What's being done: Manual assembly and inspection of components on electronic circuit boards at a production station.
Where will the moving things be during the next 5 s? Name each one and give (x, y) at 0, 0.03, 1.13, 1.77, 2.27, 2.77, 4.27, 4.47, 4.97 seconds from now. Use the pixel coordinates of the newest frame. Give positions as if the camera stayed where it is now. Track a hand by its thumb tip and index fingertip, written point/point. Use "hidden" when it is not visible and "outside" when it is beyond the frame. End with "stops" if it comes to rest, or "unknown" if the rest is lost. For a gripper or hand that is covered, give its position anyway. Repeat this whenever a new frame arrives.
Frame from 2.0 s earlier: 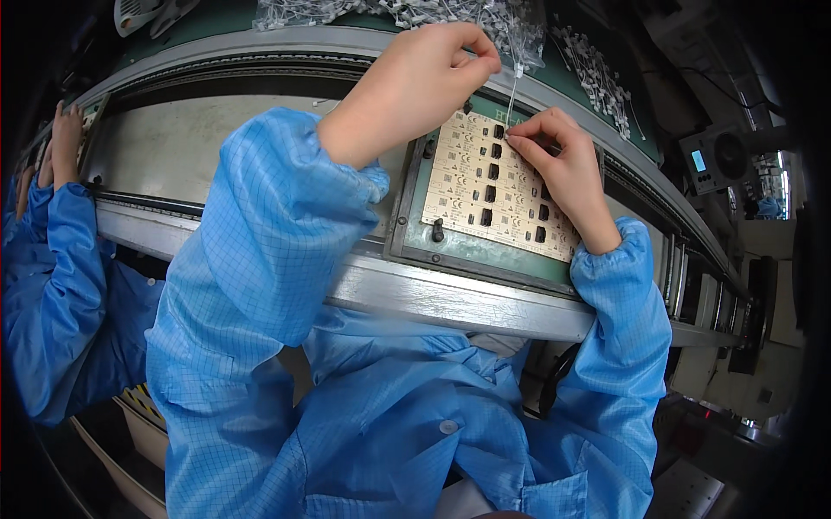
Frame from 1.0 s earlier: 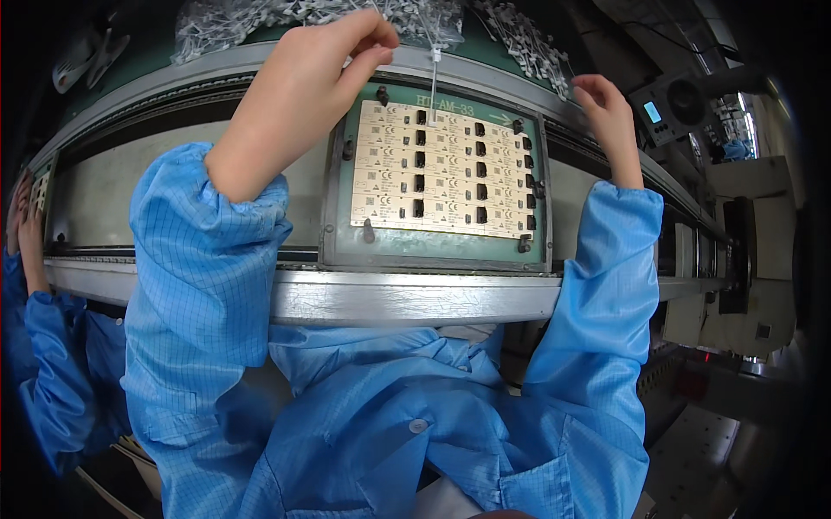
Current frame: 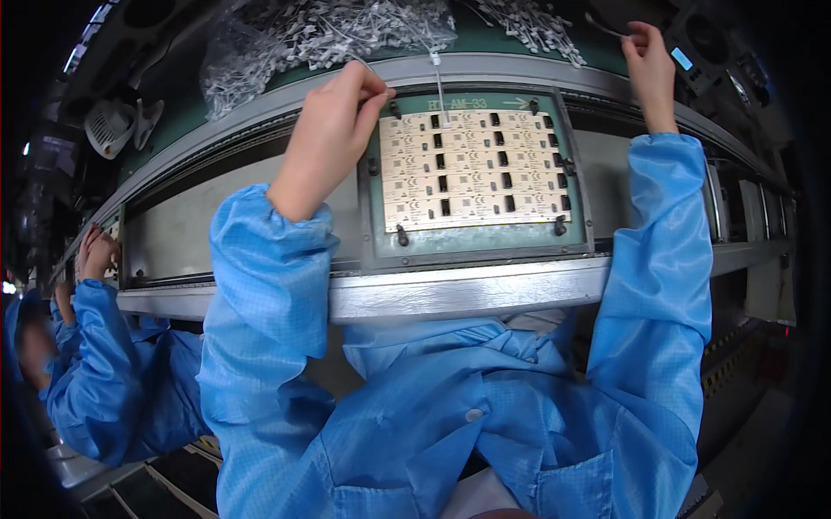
white cable with connectors: (367, 67) (368, 68) (374, 91) (377, 94) hidden hidden hidden (380, 97) (380, 97)
white cable with connectors: (608, 30) (604, 24) (539, 45) (546, 58) (581, 25) (574, 25) (490, 83) (493, 87) (496, 89)
white cable with connectors: hidden hidden hidden hidden hidden hidden (369, 64) (358, 35) (366, 57)
left hand: (385, 95)/(375, 90) (387, 98)/(376, 93) (370, 126)/(368, 120) (371, 134)/(372, 126) (404, 94)/(401, 86) (425, 18)/(443, 10) (376, 113)/(373, 102) (363, 104)/(364, 94) (370, 115)/(369, 108)
right hand: (623, 37)/(628, 28) (626, 34)/(631, 24) (574, 13)/(565, 15) (580, 11)/(566, 16) (606, 40)/(596, 23) (588, 38)/(579, 24) (530, 124)/(521, 118) (541, 129)/(518, 120) (578, 55)/(576, 43)

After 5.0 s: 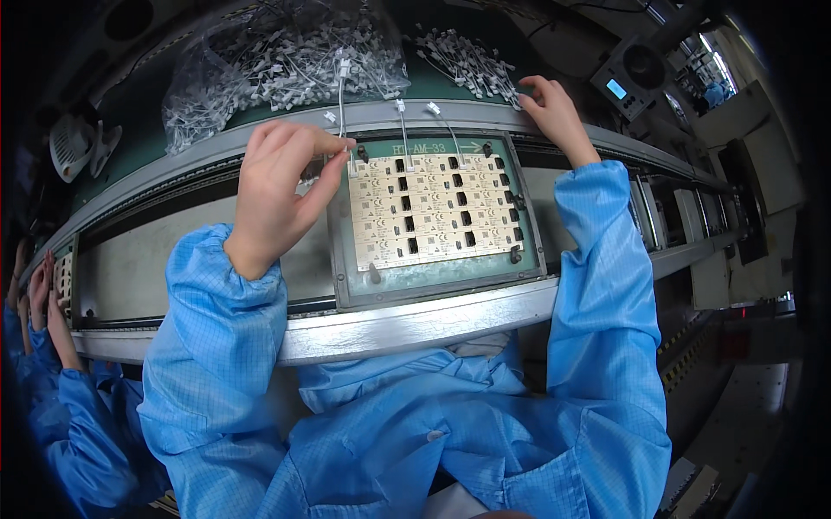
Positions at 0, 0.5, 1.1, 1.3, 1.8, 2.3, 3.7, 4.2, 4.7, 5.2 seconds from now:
white cable with connectors: (341, 101) (354, 112) (342, 145) (341, 153) (339, 150) (335, 146) hidden hidden (346, 161) (346, 161)
white cable with connectors: hidden hidden (526, 66) (536, 63) (535, 72) (548, 72) (541, 36) (525, 61) (531, 46) (412, 129)
white cable with connectors: hidden hidden hidden hidden hidden hidden hidden hidden (446, 43) (345, 94)
left hand: (341, 158)/(341, 151) (343, 169)/(349, 160) (353, 191)/(349, 186) (348, 196)/(345, 192) (342, 196)/(340, 192) (330, 191)/(329, 188) (436, 62)/(442, 55) (464, 17)/(463, 15) (403, 29)/(423, 24) (292, 90)/(306, 82)
right hand: (524, 96)/(522, 84) (514, 96)/(512, 88) (542, 72)/(539, 67) (547, 72)/(544, 67) (556, 66)/(553, 65) (564, 61)/(560, 61) (554, 62)/(555, 56) (558, 52)/(551, 48) (549, 53)/(535, 49) (434, 152)/(438, 147)

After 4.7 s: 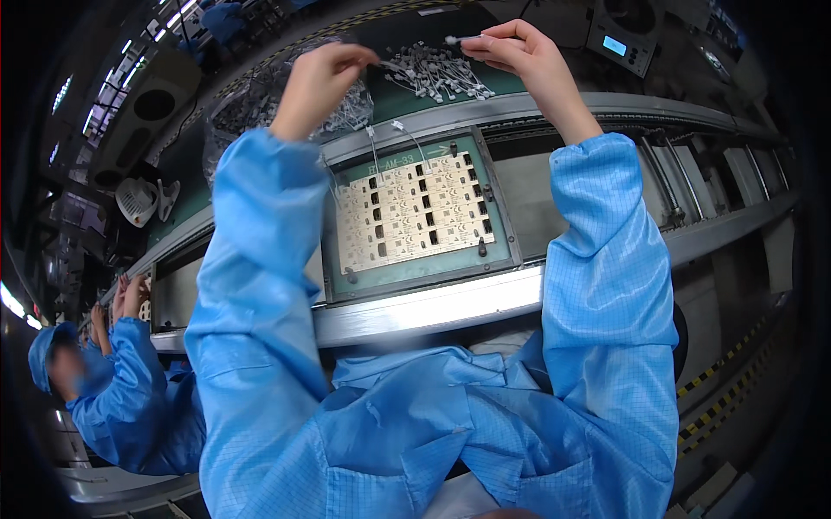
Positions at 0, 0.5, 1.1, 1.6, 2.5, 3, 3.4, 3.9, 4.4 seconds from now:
white cable with connectors: (467, 38) (375, 152) (381, 168) stops
white cable with connectors: (395, 66) (305, 144) (293, 160) (279, 158) (311, 181) (325, 192) (336, 196) (334, 197) hidden
white cable with connectors: hidden hidden hidden hidden (458, 53) (472, 45) (468, 66) (471, 65) (446, 62)
left hand: (352, 69)/(369, 58) (272, 150)/(286, 139) (288, 157)/(301, 146) (304, 180)/(301, 176) (326, 204)/(325, 197) (343, 225)/(343, 221) (342, 230)/(341, 226) (343, 239)/(345, 233) (405, 96)/(400, 82)
right hand: (483, 37)/(476, 38) (397, 167)/(402, 162) (414, 192)/(414, 188) (418, 182)/(417, 176) (471, 45)/(471, 40) (506, 38)/(502, 31) (500, 59)/(498, 55) (501, 59)/(496, 52) (478, 59)/(477, 56)

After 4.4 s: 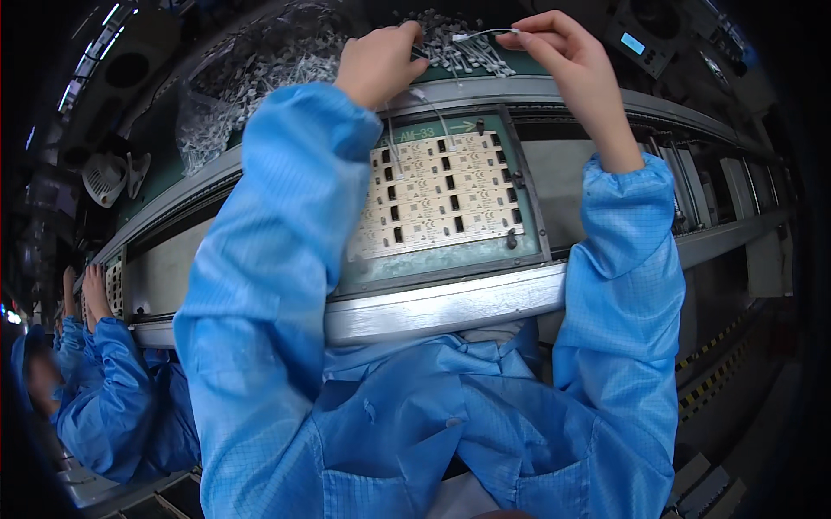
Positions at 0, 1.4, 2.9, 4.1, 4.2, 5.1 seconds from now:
white cable with connectors: (486, 31) (454, 127) hidden (460, 132) stops
white cable with connectors: hidden (389, 89) (352, 173) (345, 187) (345, 187) hidden
white cable with connectors: hidden hidden hidden (436, 89) (436, 88) (457, 143)
left hand: (422, 62)/(417, 46) (363, 107)/(366, 99) (347, 213)/(345, 208) (348, 236)/(347, 232) (351, 243)/(350, 235) (429, 69)/(428, 64)
right hand: (525, 35)/(521, 31) (476, 154)/(475, 144) (382, 126)/(379, 110) (490, 51)/(478, 40) (509, 76)/(496, 68) (475, 175)/(476, 167)

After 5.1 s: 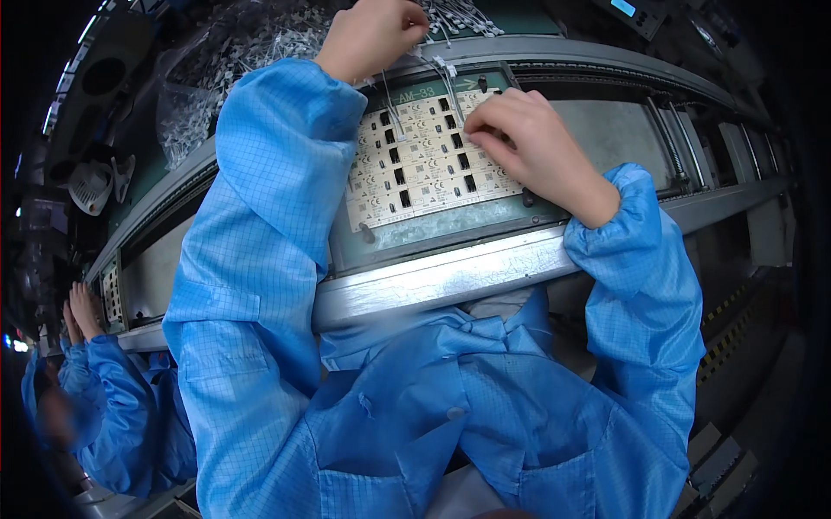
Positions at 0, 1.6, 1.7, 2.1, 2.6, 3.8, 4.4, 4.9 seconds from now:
white cable with connectors: hidden (385, 105) (381, 105) (389, 111) (400, 122) stops
white cable with connectors: hidden hidden hidden hidden (510, 37) (406, 126) (414, 134) (420, 140)
white cable with connectors: hidden hidden hidden hidden hidden (333, 84) (246, 147) (331, 134)
left hand: (417, 30)/(415, 26) (402, 153)/(398, 150) (407, 153)/(401, 149) (397, 154)/(395, 148) (404, 91)/(400, 69) (290, 106)/(303, 91) (258, 185)/(256, 155) (353, 185)/(348, 181)
right hand: (478, 135)/(478, 126) outside outside outside (533, 48)/(515, 36) (438, 155)/(435, 148) (459, 179)/(444, 171) (468, 55)/(463, 45)

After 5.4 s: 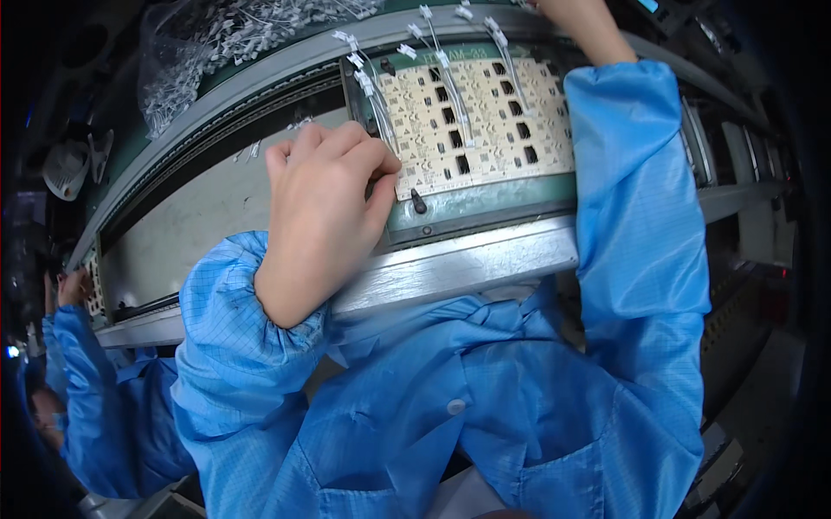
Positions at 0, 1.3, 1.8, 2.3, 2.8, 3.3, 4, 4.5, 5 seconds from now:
white cable with connectors: (380, 122) (394, 136) (393, 149) (393, 149) (393, 149) (393, 149) hidden hidden hidden
white cable with connectors: hidden hidden (548, 26) (523, 64) (522, 95) (526, 95) stops
white cable with connectors: hidden hidden hidden hidden outside (477, 57) (425, 60) (468, 96) (465, 106)
left hand: (385, 179)/(385, 174) (371, 203)/(396, 178) outside outside outside (449, 79)/(457, 61) (442, 113)/(446, 106) (468, 161)/(481, 147) (462, 169)/(462, 165)

